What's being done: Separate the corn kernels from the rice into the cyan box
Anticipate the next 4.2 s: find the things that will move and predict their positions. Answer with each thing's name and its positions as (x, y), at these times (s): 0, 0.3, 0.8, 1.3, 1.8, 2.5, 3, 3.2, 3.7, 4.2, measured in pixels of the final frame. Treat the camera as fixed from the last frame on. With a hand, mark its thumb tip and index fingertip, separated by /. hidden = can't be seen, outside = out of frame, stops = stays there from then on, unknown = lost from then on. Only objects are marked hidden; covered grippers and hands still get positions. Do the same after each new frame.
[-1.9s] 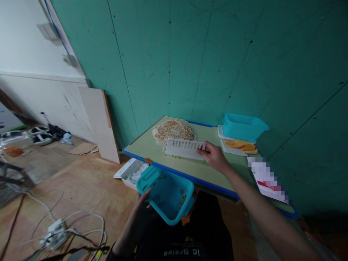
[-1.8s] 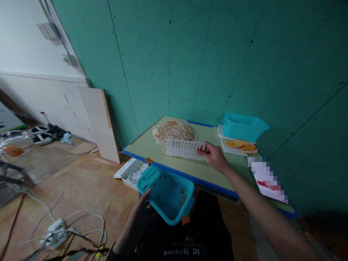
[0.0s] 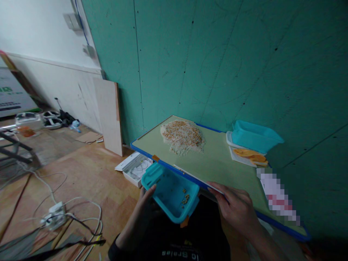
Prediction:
cyan plastic box with latches: (171, 192) (169, 191) (162, 186) stops
white slotted plastic scraper: (195, 178) (189, 180) (186, 149) (182, 149) (181, 150) (180, 156) (171, 167) (170, 166) (162, 157) (183, 159)
left hand: (156, 182)/(158, 180) (153, 182)/(156, 180) (147, 180)/(144, 179) stops
right hand: (219, 189)/(205, 186) (214, 188)/(200, 187) (196, 155)/(194, 158) (194, 155)/(191, 157) (192, 156)/(189, 159) (190, 160)/(188, 162) (188, 173)/(181, 173) (187, 173)/(179, 173) (179, 168)/(171, 163) (201, 172)/(191, 167)

